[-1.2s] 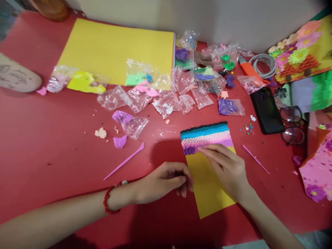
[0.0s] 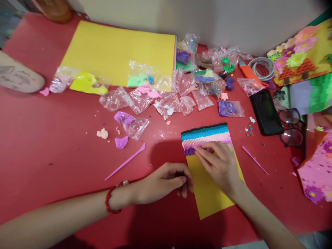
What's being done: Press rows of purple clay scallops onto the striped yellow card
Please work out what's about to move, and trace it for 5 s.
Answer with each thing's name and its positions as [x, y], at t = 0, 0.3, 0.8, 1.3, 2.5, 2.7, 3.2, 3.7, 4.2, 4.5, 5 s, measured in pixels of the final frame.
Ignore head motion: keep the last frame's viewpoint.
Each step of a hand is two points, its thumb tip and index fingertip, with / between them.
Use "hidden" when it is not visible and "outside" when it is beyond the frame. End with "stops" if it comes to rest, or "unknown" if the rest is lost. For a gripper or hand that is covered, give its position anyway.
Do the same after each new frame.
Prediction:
yellow card with clay stripes: [214, 169] [214, 169] [214, 169] [214, 169] [223, 171] stops
dark purple clay lump: hidden hidden hidden hidden [202, 185] [205, 184] [211, 180] hidden hidden hidden hidden
left hand: [191, 180]/[192, 187] [191, 181]/[193, 188] [186, 192]/[201, 192] [191, 191]/[196, 169] [205, 187]/[214, 176] [224, 195]/[230, 186] [216, 184]/[220, 188] [208, 189]/[208, 180] [205, 187]/[209, 172] [205, 184]/[210, 168] unknown
right hand: [201, 151]/[195, 149] [210, 160]/[200, 152] [208, 161]/[197, 152] [208, 162]/[197, 154] [228, 190]/[222, 185] [225, 194]/[219, 194] [240, 186]/[234, 183] [232, 171]/[227, 169] [219, 152]/[214, 151] [220, 151]/[214, 149] [224, 151]/[217, 149]

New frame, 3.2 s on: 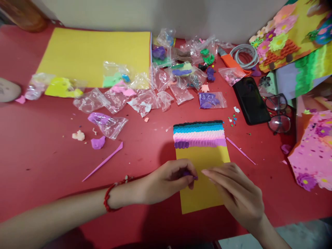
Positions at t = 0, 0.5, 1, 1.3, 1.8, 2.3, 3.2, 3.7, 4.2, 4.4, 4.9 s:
left hand: [192, 177]/[196, 181] [185, 183]/[188, 174] [186, 183]/[191, 166] [186, 179]/[191, 162] unknown
right hand: [216, 177]/[205, 174] [211, 163]/[204, 162] [198, 145]/[193, 145] [199, 144]/[193, 142] [203, 143]/[196, 142] [193, 148]/[191, 150] [175, 159]/[164, 152] [177, 159]/[168, 154] [185, 147]/[183, 149] [194, 143]/[192, 143] [192, 140]/[189, 138]

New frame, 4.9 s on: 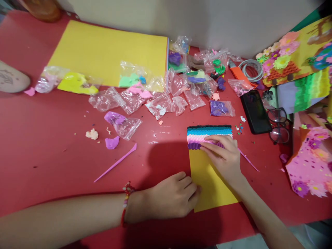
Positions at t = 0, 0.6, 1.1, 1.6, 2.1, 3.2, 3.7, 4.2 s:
left hand: [194, 195]/[199, 189] [195, 194]/[198, 190] [195, 194]/[199, 190] [196, 193]/[199, 190] [197, 190]/[206, 186] [208, 183]/[207, 174] [200, 176]/[203, 175] [201, 174]/[202, 163]
right hand: [204, 146]/[201, 143] [217, 156]/[204, 147] [215, 157]/[202, 147] [217, 158]/[204, 148] [217, 172]/[209, 168] [205, 179]/[198, 177] [228, 164]/[223, 164] [209, 172]/[203, 172]

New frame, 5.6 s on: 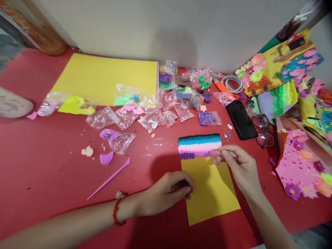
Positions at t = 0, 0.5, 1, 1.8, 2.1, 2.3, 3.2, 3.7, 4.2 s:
dark purple clay lump: [186, 185] [186, 188] [186, 188] [188, 192] [187, 192] [188, 192] [186, 191] [200, 147] [206, 147]
left hand: [193, 189]/[193, 192] [191, 193]/[195, 195] [191, 193]/[195, 196] [190, 195]/[196, 201] [191, 196]/[196, 202] [190, 195]/[197, 201] [191, 195]/[195, 197] [184, 127]/[206, 133] [185, 122]/[212, 128]
right hand: [222, 151]/[218, 151] [210, 151]/[204, 150] [203, 156]/[201, 157] [202, 157]/[196, 157] [202, 155]/[197, 154] [200, 157]/[197, 157] [208, 164]/[203, 162] [190, 170]/[182, 158] [194, 184]/[184, 162]

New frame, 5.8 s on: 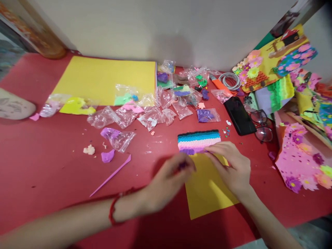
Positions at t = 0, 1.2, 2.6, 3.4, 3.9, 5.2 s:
left hand: [195, 167]/[196, 171] [219, 236]/[218, 231] [194, 187]/[195, 185] [194, 187]/[195, 185] [194, 187]/[195, 184] [193, 185]/[198, 183]
right hand: [207, 152]/[202, 151] [205, 176]/[205, 179] [198, 153]/[197, 155] [199, 151]/[193, 149] [209, 161]/[198, 150] [227, 172]/[219, 162]

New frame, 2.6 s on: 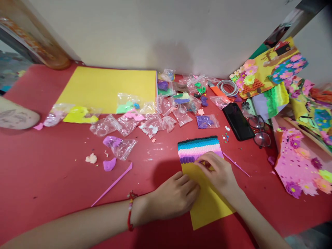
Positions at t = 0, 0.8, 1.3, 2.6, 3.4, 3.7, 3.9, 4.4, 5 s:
dark purple clay lump: hidden hidden hidden hidden hidden hidden hidden [186, 167] [203, 165]
left hand: [195, 195]/[196, 192] [195, 195]/[196, 192] [195, 194]/[196, 192] [194, 192]/[199, 190] [204, 193]/[195, 200] [200, 183]/[193, 190] [197, 182]/[198, 186] [189, 155]/[195, 162] [192, 141]/[208, 148]
right hand: [199, 160]/[197, 162] [199, 158]/[193, 156] [209, 168]/[198, 157] [227, 180]/[219, 170] [202, 190]/[197, 192] [234, 174]/[228, 172] [212, 180]/[210, 182] [205, 184]/[196, 183] [199, 197]/[190, 175]

